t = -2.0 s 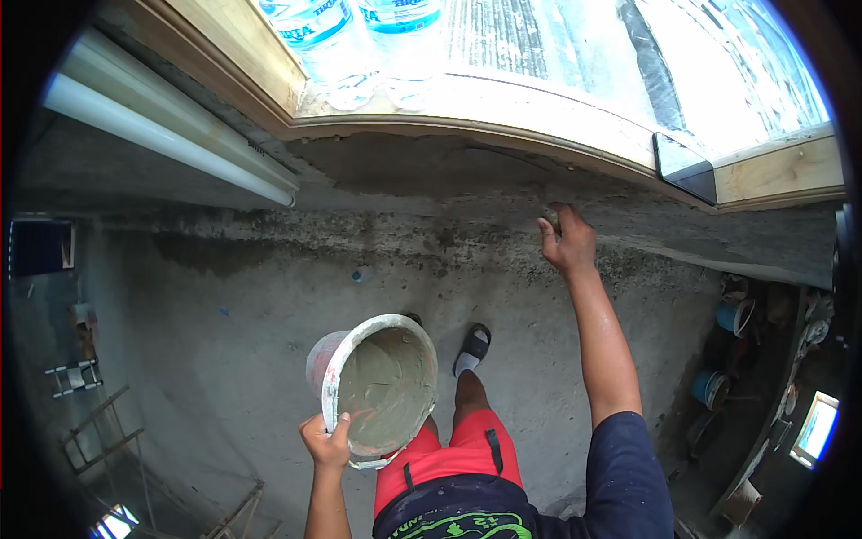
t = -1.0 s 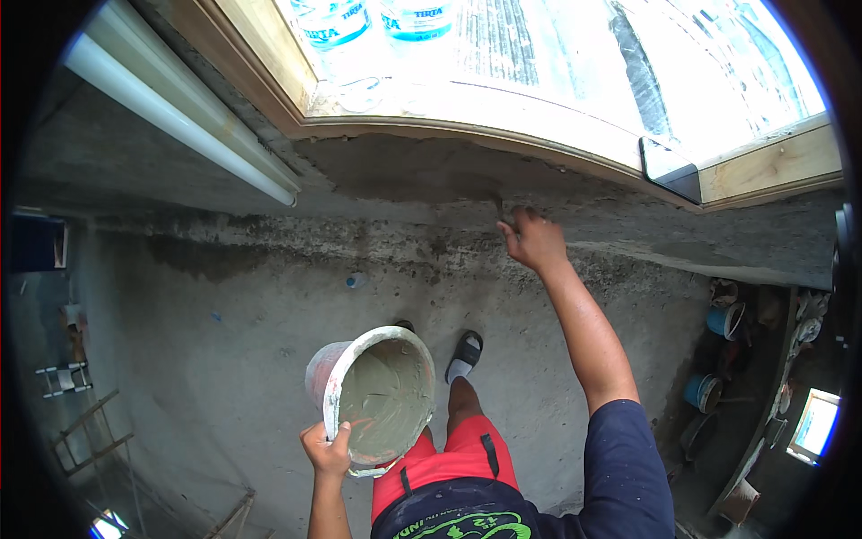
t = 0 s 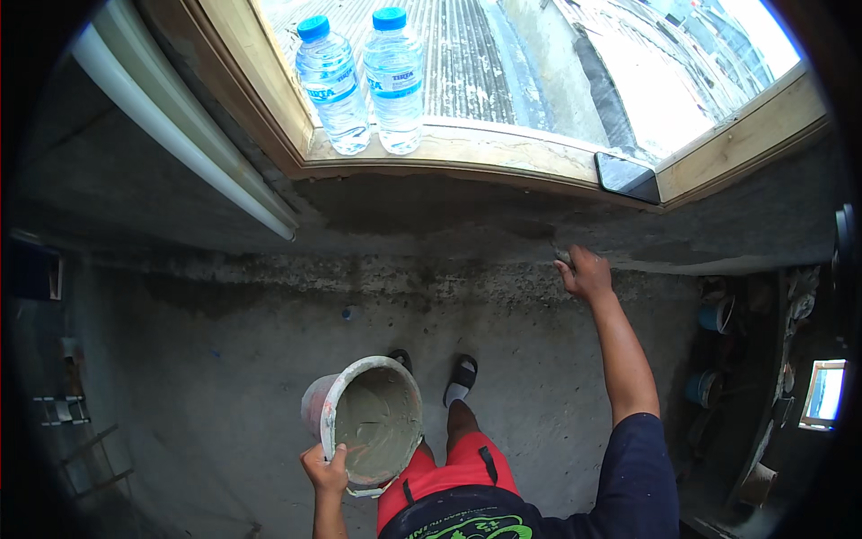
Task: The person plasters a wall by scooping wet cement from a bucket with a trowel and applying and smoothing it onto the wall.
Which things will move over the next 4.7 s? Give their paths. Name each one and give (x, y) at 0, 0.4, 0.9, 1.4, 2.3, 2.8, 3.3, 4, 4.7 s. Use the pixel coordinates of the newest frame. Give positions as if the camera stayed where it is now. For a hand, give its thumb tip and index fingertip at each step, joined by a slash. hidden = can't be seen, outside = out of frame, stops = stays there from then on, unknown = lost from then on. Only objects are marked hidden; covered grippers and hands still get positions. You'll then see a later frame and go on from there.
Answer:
cement-coated orange plastic bucket: (366, 422) (377, 423) (364, 436) (352, 396) (369, 382) (309, 391) (317, 439) (337, 460) (342, 460)
pointed metal trowel: (543, 236) (481, 233) (499, 284) (411, 414) (415, 407) (496, 321) (485, 240) (497, 212) (504, 223)
left hand: (340, 449)/(339, 450) (347, 450)/(344, 457) (336, 462)/(334, 465) (318, 431)/(314, 436) (309, 389)/(298, 419) (272, 416)/(274, 419) (287, 471)/(282, 464) (310, 493)/(305, 487) (317, 496)/(313, 489)
right hand: (557, 263)/(571, 255) (496, 254)/(511, 244) (513, 309)/(527, 300) (473, 411)/(475, 394) (476, 403)/(477, 423) (514, 380)/(519, 358) (510, 278)/(521, 260) (519, 247)/(525, 230) (531, 259)/(536, 244)

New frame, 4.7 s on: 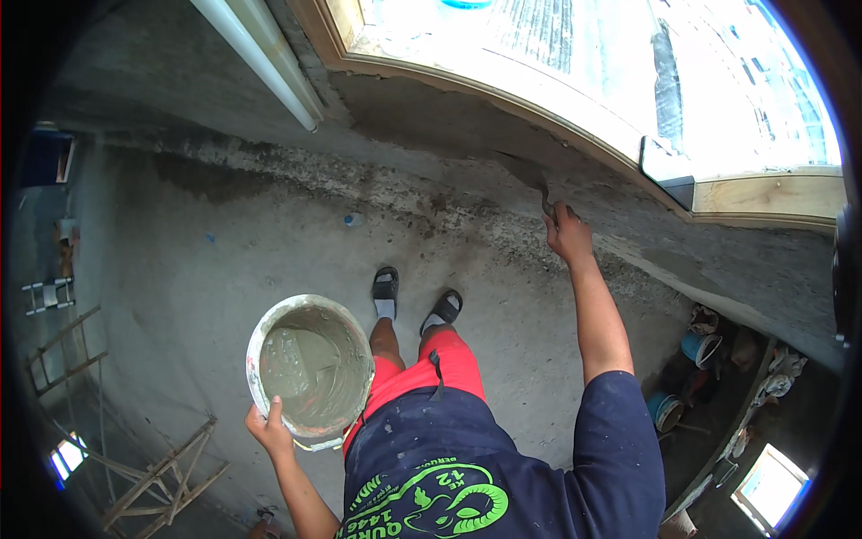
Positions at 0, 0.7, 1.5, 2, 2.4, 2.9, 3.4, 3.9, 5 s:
cement-coated orange plastic bucket: (310, 367) (305, 365) (294, 351) (298, 370) (296, 371) (297, 342) (276, 318) (258, 329) (318, 402)
pointed metal trowel: (532, 177) (530, 166) (411, 329) (336, 360) (337, 385) (341, 364) (332, 361) (424, 315) (511, 182)
left hand: (276, 399)/(274, 391) (272, 395)/(271, 388) (271, 381)/(274, 390) (267, 388)/(263, 405) (268, 383)/(262, 394) (265, 355)/(257, 370) (243, 330)/(236, 348) (227, 347)/(231, 349) (290, 436)/(287, 429)
right hand: (547, 219)/(557, 208) (543, 205)/(554, 194) (478, 362)/(478, 334) (387, 363)/(395, 352) (381, 381)/(396, 371) (399, 374)/(412, 381) (391, 368)/(384, 378) (444, 389)/(444, 356) (526, 224)/(536, 212)

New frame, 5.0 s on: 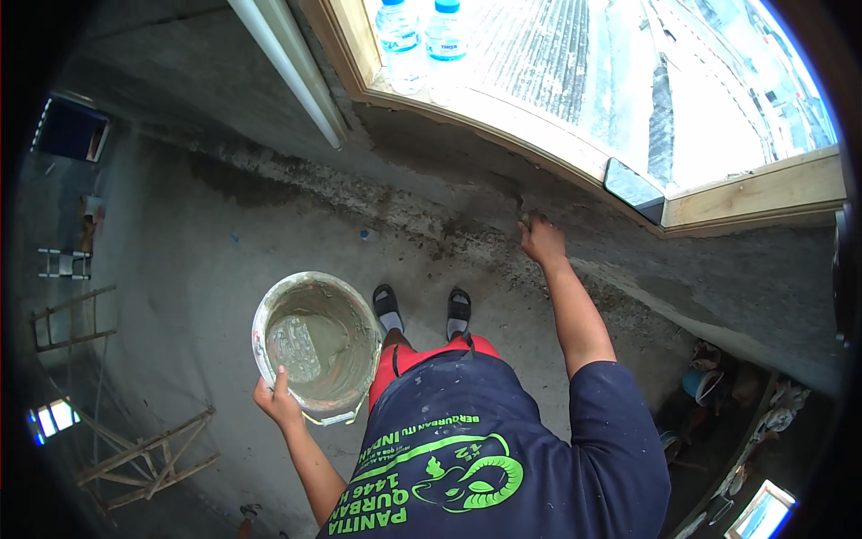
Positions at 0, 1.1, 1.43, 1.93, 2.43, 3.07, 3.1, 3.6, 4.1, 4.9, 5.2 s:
cement-coated orange plastic bucket: (315, 344) (302, 319) (306, 314) (320, 318) (324, 311) (321, 256) (320, 255) (321, 249) (326, 246) (311, 253) (313, 272)
pointed metal trowel: (512, 190) (516, 200) (543, 210) (537, 209) (508, 223) (365, 274) (363, 275) (361, 268) (368, 257) (390, 266) (442, 242)
left hand: (281, 368)/(281, 363) (266, 341)/(267, 337) (269, 338)/(271, 334) (281, 337)/(282, 334) (286, 330)/(288, 329) (294, 278)/(284, 301) (294, 277)/(284, 299) (294, 269)/(285, 289) (293, 271)/(282, 291) (279, 273)/(275, 295) (277, 290)/(275, 310)
right hand: (522, 226)/(532, 218) (530, 231)/(541, 227) (550, 239)/(560, 232) (545, 237)/(557, 232) (520, 251)/(533, 241) (406, 279)/(429, 275) (399, 277)/(424, 276) (400, 275)/(433, 285) (400, 254)/(428, 264) (435, 313)/(430, 312) (467, 288)/(476, 267)

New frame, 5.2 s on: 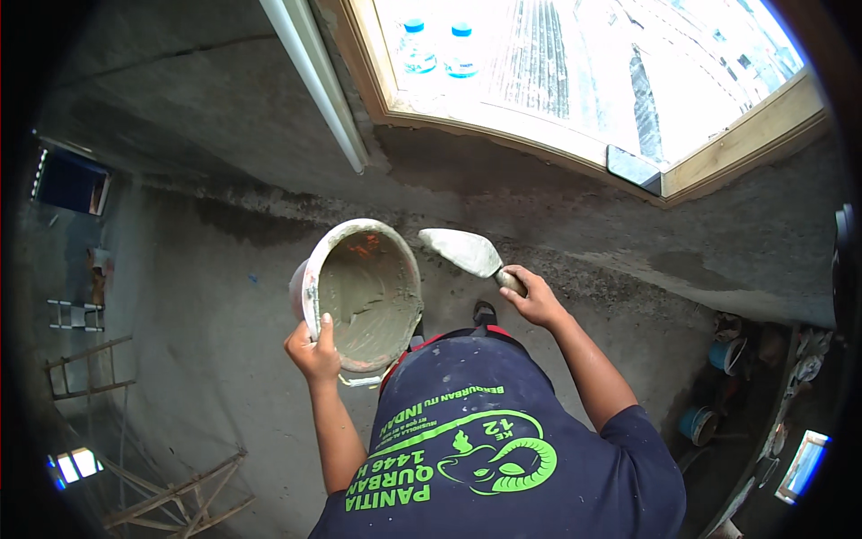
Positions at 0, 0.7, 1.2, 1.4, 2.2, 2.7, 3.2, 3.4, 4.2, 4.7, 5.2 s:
cement-coated orange plastic bucket: (360, 295) (346, 331) (346, 331) (347, 332) (350, 339) (351, 341) (350, 342) (349, 345) (342, 348) (336, 334) (345, 312)
pointed metal trowel: (471, 255) (518, 181) (522, 187) (520, 197) (518, 188) (520, 193) (514, 197) (511, 186) (507, 173) (600, 262) (509, 406)
left hand: (326, 316)/(325, 336) (309, 355)/(312, 355) (312, 356)/(313, 356) (314, 358)/(315, 357) (316, 362)/(319, 366) (318, 366)/(321, 371) (317, 364)/(319, 368) (315, 371)/(319, 374) (311, 374)/(314, 378) (308, 356)/(310, 360) (314, 320)/(313, 323)
right hand: (501, 293)/(505, 273) (537, 216)/(542, 204) (537, 216)/(543, 206) (536, 226)/(542, 217) (533, 216)/(541, 207) (533, 220)/(538, 210) (528, 221)/(535, 213) (528, 215)/(532, 203) (527, 208)/(535, 196) (599, 292)/(607, 293) (504, 420)/(513, 424)

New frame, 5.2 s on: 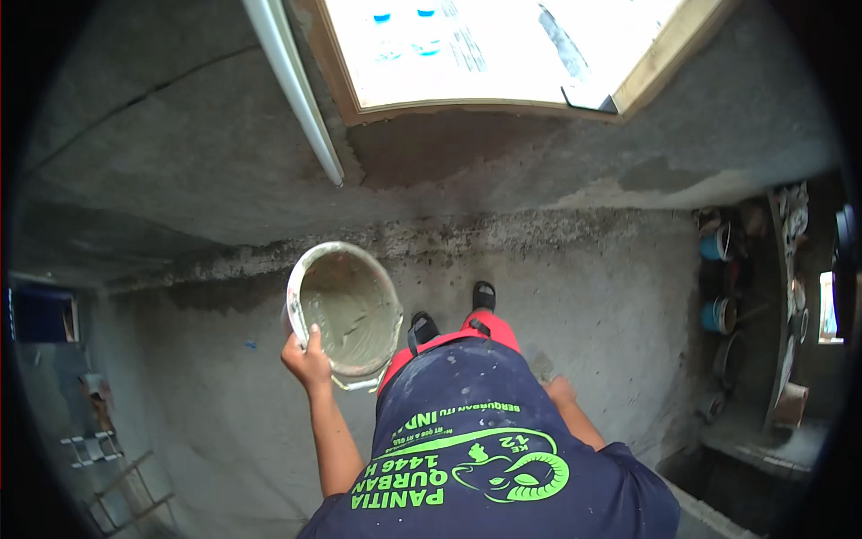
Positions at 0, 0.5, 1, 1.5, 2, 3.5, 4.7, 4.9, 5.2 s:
cement-coated orange plastic bucket: (343, 310) (365, 281) (363, 284) (365, 285) (360, 284) (423, 338) (428, 360) stops
pointed metal trowel: (543, 369) (446, 278) (389, 331) (402, 309) (371, 333) (500, 177) (505, 160) (531, 170) (499, 159)
left hand: (314, 327)/(314, 331) (333, 307)/(321, 334) (330, 313)/(318, 341) (330, 315)/(317, 343) (328, 317)/(316, 343) (395, 371)/(397, 394) (411, 390)/(413, 412) stops
right hand: (543, 384)/(553, 387) (497, 321)/(502, 297) (434, 320)/(444, 313) (445, 301)/(450, 297) (419, 326)/(424, 327) (520, 204)/(523, 190) (531, 188)/(531, 172) (556, 196)/(556, 182) (523, 189)/(523, 176)

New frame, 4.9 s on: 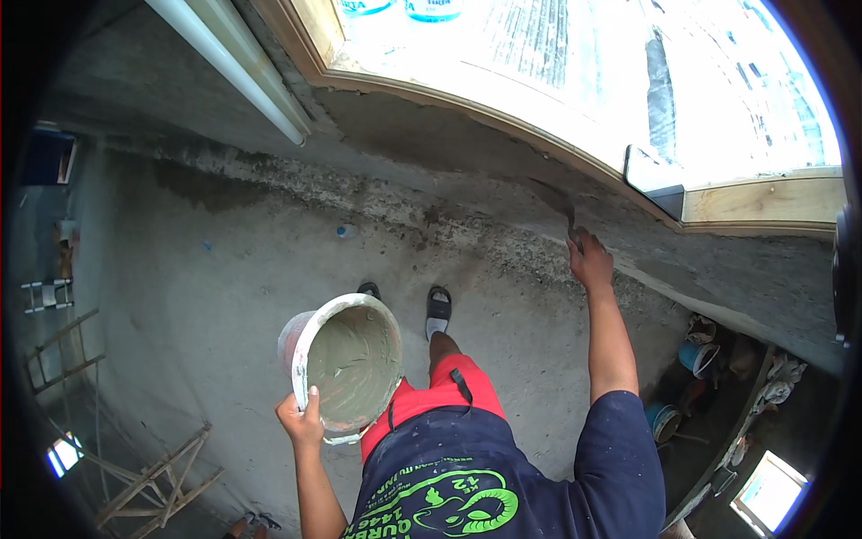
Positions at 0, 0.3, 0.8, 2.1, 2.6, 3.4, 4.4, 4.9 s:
cement-coated orange plastic bucket: (343, 364) (345, 361) (343, 364) (312, 312) (305, 323) (294, 319) (323, 354) (326, 358)
pointed metal trowel: (560, 202) (528, 175) (533, 181) (440, 339) (416, 332) (410, 341) (321, 355) (319, 369)
left hand: (313, 387)/(309, 409) (316, 383)/(311, 404) (310, 389)/(308, 407) (274, 309)/(273, 318) (264, 322)/(261, 334) (257, 323)/(254, 329) (272, 360)/(252, 375) (277, 365)/(255, 374)
right hand: (571, 245)/(580, 230) (537, 222)/(546, 207) (544, 218)/(553, 203) (443, 377)/(456, 369) (433, 374)/(439, 360) (431, 388)/(444, 375) (355, 385)/(371, 381) (359, 385)/(373, 384)

